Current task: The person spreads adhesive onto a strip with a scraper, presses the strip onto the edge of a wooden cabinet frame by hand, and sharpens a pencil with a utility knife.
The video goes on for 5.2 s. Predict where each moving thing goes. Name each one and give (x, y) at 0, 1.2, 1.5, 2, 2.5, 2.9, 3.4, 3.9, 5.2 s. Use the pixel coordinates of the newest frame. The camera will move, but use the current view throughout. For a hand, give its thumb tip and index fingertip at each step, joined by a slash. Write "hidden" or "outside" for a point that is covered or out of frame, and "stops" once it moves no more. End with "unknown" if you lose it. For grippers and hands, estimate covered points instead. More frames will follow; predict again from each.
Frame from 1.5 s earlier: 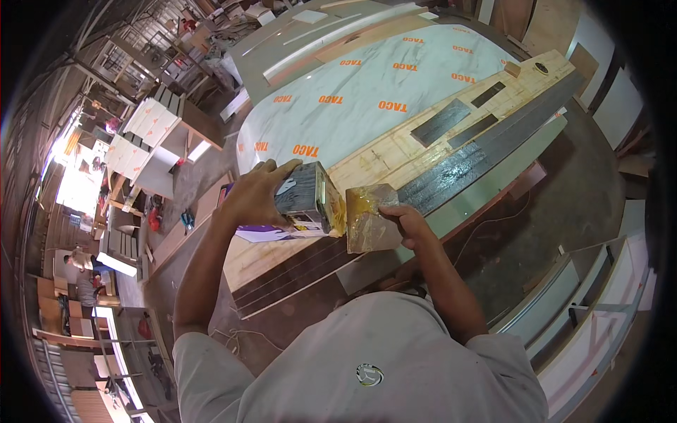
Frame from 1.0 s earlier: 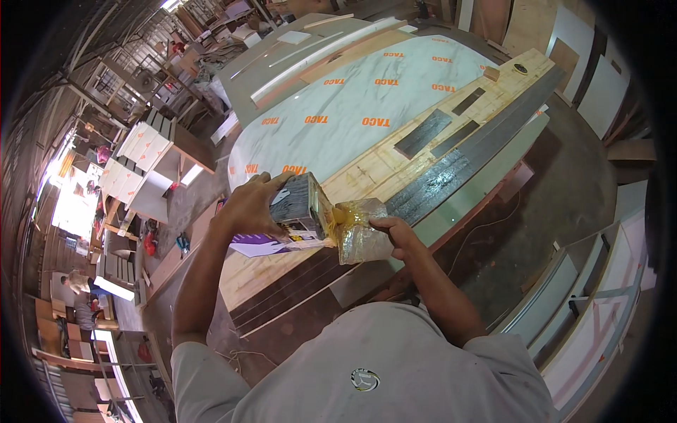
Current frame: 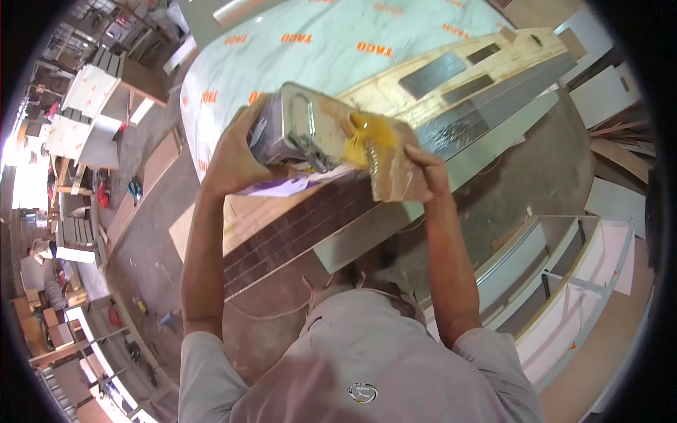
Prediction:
purple-labelled metal adhesive can: (304, 141) (276, 118) (261, 129) (268, 149) stops
flat brown glue scraper: (398, 165) (458, 219) (562, 154) (529, 103) (485, 100) (486, 95) (480, 103) (511, 97) (507, 114)
left hand: (289, 174)/(270, 97) (274, 136)/(237, 97) (253, 154)/(222, 131) (227, 218)/(204, 219) (379, 300)/(373, 300) (402, 303)/(401, 300) (381, 281)/(378, 283) (386, 278)/(389, 278) (427, 238)/(425, 242)
right hand: (411, 145)/(387, 139) (489, 207)/(472, 193) (573, 158)/(565, 151) (537, 108)/(529, 102) (497, 105)/(487, 99) (497, 99)/(486, 94) (492, 106)/(480, 102) (520, 102)/(510, 96) (516, 118)/(505, 114)

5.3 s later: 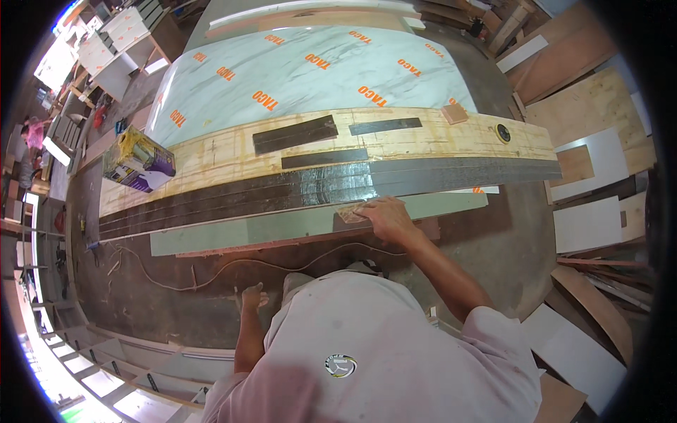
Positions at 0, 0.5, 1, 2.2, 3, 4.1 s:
flat brown glue scraper: (358, 213) (385, 172) (384, 188) (413, 179) (443, 167) (446, 194)
left hand: (260, 283)/(262, 286) (261, 293)/(262, 294) (262, 296)/(263, 297) (276, 294)/(277, 296) (300, 318)/(303, 320) (335, 314)/(335, 314)
right hand: (374, 216)/(360, 208) (393, 181)/(381, 171) (393, 197)/(382, 188) (424, 185)/(412, 178) (451, 175)/(441, 166) (458, 197)/(448, 192)

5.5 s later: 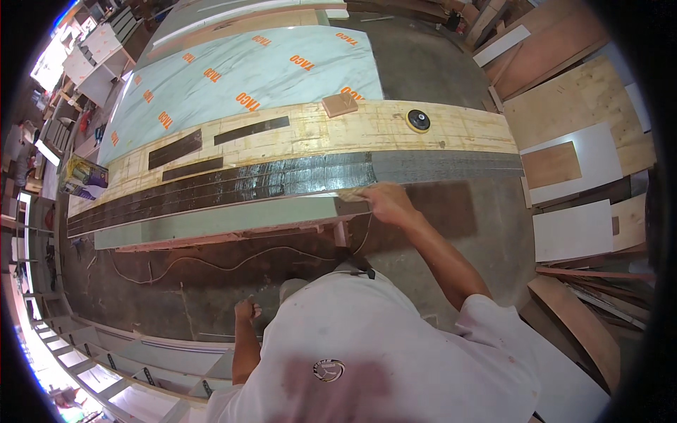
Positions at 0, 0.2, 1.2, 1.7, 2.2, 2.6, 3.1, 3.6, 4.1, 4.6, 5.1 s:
flat brown glue scraper: (355, 194) (385, 159) (395, 192) (417, 162) (415, 170) (442, 172) (449, 162) (443, 178) (473, 156) (472, 156) (468, 182)
left hand: (251, 295)/(253, 300) (257, 296)/(258, 302) (257, 285)/(259, 290) (270, 295)/(270, 301) (275, 295)/(274, 300) (284, 299)/(282, 300) (322, 294)/(322, 299) (344, 294)/(343, 298) (352, 300)/(350, 305) stops
right hand: (371, 201)/(360, 191) (397, 169)/(386, 158) (410, 199)/(397, 190) (427, 173)/(416, 161) (427, 178)/(417, 171) (456, 183)/(444, 172) (457, 170)/(448, 160) (453, 185)/(443, 180) (479, 166)/(472, 154) (478, 167)/(470, 155) (477, 188)/(467, 181)

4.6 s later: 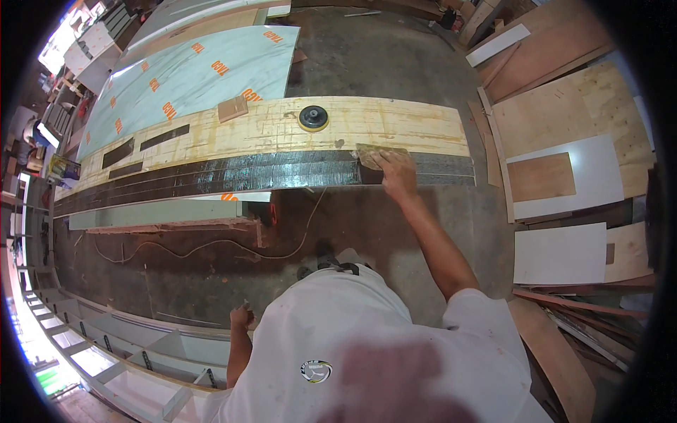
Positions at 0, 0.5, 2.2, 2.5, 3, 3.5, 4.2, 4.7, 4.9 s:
flat brown glue scraper: (377, 157) (370, 189) (425, 164) (428, 167) (435, 198) (391, 154) (181, 166) (125, 174) (106, 181)
left hand: (249, 302)/(249, 306) (251, 299)/(251, 303) (312, 179)/(325, 191) (319, 176)/(331, 190) (316, 181)/(330, 189) (272, 266)/(284, 268) (260, 346)/(268, 348) (243, 341)/(253, 341) (209, 339)/(216, 338)
right hand: (387, 170)/(374, 156) (383, 196)/(369, 188) (439, 181)/(428, 172) (438, 177)/(427, 167) (451, 203)/(440, 196) (396, 166)/(396, 160) (184, 178)/(191, 172) (125, 185)/(131, 178) (108, 192)/(113, 186)

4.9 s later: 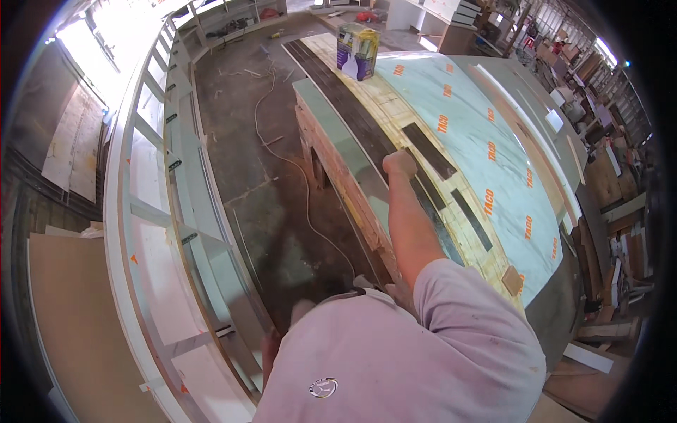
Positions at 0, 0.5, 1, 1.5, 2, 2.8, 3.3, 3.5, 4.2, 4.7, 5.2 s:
purple-labelled metal adhesive can: (358, 53) (358, 53) (358, 53) (358, 53) (358, 53) (368, 47) (372, 51) (373, 52) (363, 57) stops
flat brown glue scraper: (403, 151) (368, 112) (286, 109) (332, 90) (381, 112) (365, 135) (371, 121) (375, 118) (366, 98) (366, 90) (365, 89)
left hand: (278, 329)/(277, 329) (253, 282)/(253, 288) (214, 184)/(214, 191) (262, 118)/(262, 124) (335, 55)/(333, 48) (357, 48)/(371, 36) (368, 51)/(393, 38) (369, 48)/(402, 38) (358, 55)/(395, 52) stops
right hand: (395, 160)/(400, 162) (363, 117)/(371, 115) (291, 100)/(297, 96) (333, 88)/(332, 88) (388, 111)/(392, 112) (367, 137)/(378, 139) (375, 121)/(384, 128) (379, 119)/(385, 125) (360, 100)/(358, 99) (359, 93)/(355, 91) (358, 91)/(355, 90)

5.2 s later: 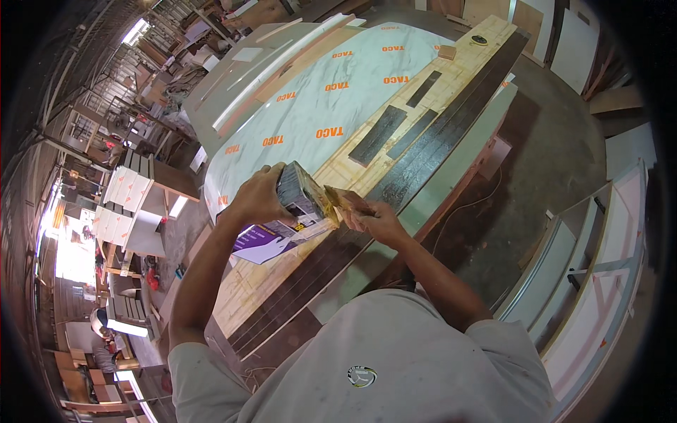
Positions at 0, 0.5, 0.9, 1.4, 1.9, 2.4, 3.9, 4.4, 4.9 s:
purple-labelled metal adhesive can: (288, 211) (272, 207) (263, 215) (257, 236) hidden hidden hidden outside outside
flat brown glue scraper: (349, 205) (388, 213) (523, 233) (598, 197) (645, 222) hidden (565, 33) (522, 28) (519, 28)
left hand: (290, 222)/(282, 166) (265, 208)/(244, 175) (253, 232)/(230, 212) (269, 231)/(251, 228) unknown
right hand: (354, 214)/(351, 219) (399, 210)/(391, 206) (534, 241)/(534, 214) (607, 209)/(605, 195) unknown

